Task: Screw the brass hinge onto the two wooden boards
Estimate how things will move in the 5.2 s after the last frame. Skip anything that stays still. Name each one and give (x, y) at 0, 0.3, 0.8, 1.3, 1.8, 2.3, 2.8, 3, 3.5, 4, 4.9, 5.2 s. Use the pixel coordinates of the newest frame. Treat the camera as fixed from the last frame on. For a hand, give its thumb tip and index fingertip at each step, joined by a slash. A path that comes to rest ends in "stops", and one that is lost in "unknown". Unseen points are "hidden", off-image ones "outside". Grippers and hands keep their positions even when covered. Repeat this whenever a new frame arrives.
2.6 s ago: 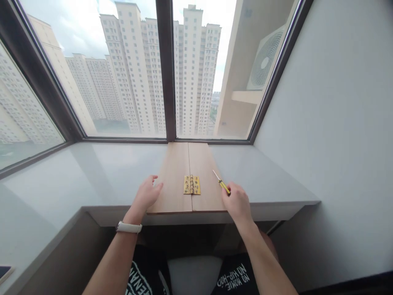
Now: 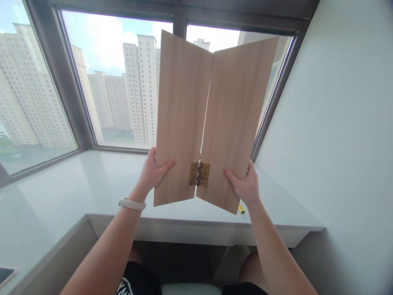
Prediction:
two wooden boards joined by a brass hinge: (205, 125) (205, 121) (209, 106) (213, 94) (217, 89) (215, 99) (209, 99) (208, 101) (205, 106) (202, 138) (189, 190) (189, 189)
left hand: (175, 162)/(165, 153) (184, 166)/(176, 163) (174, 156)/(165, 142) (175, 136)/(164, 119) (182, 132)/(166, 119) (175, 134)/(165, 117) (179, 141)/(163, 128) (185, 147)/(170, 138) (171, 141)/(164, 127) (174, 149)/(174, 145) (170, 192)/(169, 191) (171, 191)/(167, 189)
right hand: (226, 171)/(237, 163) (216, 171)/(225, 174) (233, 166)/(244, 154) (239, 146)/(253, 132) (236, 140)/(252, 130) (247, 146)/(255, 129) (234, 149)/(251, 137) (225, 152)/(241, 144) (237, 150)/(246, 135) (229, 156)/(230, 152) (211, 196)/(211, 197) (210, 196)/(211, 196)

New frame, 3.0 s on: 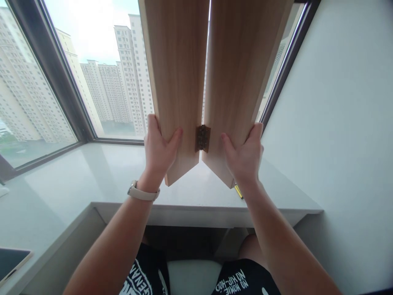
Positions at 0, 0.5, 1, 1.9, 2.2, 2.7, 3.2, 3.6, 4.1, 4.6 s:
two wooden boards joined by a brass hinge: (206, 78) (203, 85) (200, 124) (190, 177) (190, 177) (192, 175) stops
yellow and black screwdriver: (237, 189) (237, 189) (237, 189) (237, 189) (237, 189) (237, 189) (237, 189) (237, 189) (226, 181) (213, 187)
left hand: (183, 132)/(166, 123) (168, 126)/(159, 112) (172, 135)/(172, 132) (171, 180)/(170, 179) (171, 179)/(168, 177) (174, 175)/(165, 171) (174, 177)/(168, 177) (167, 182)/(159, 172) (168, 189)/(165, 178) (168, 188)/(165, 176)
right hand: (225, 136)/(242, 126) (238, 134)/(248, 119) (230, 142)/(231, 138) (212, 183)/(212, 184) (210, 182)/(211, 183) (212, 177)/(217, 176) (212, 177)/(218, 179) (230, 179)/(237, 178) (227, 189)/(228, 191) (215, 193)/(223, 191)

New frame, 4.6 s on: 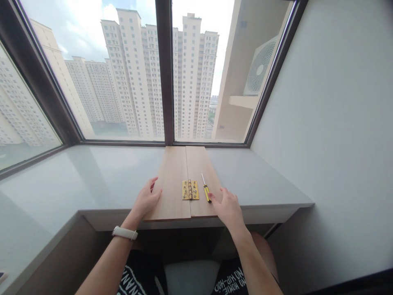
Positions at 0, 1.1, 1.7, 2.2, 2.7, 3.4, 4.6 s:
two wooden boards joined by a brass hinge: (188, 177) (191, 178) (193, 177) (203, 176) (225, 178) (249, 176) (254, 175)
left hand: (162, 190)/(159, 178) (169, 219)/(173, 194) (171, 217)/(176, 196) (185, 219)/(190, 197) (220, 220)/(222, 199) (252, 215)/(248, 195) (255, 211)/(253, 196)
right hand: (212, 193)/(220, 190) (219, 215)/(220, 193) (223, 212)/(223, 194) (239, 213)/(236, 195) (268, 215)/(263, 197) (292, 214)/(287, 198) (312, 204)/(313, 206)

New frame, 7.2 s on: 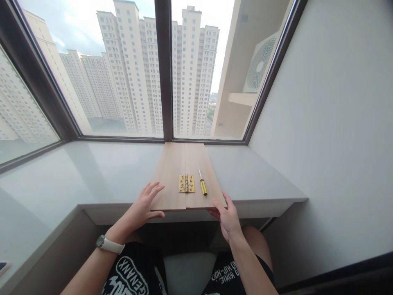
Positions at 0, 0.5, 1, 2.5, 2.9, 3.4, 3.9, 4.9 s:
yellow and black screwdriver: (202, 182) (202, 182) (202, 182) (186, 164) (181, 164) stops
left hand: (165, 212)/(166, 187) (167, 208)/(165, 185) (166, 211)/(164, 183) (172, 178)/(174, 178) (182, 169)/(184, 166) (185, 165)/(188, 162) stops
right hand: (214, 199)/(220, 191) (214, 199)/(219, 191) (216, 189)/(224, 187) (189, 161)/(190, 163) (184, 161)/(181, 161) (181, 156)/(186, 156) stops

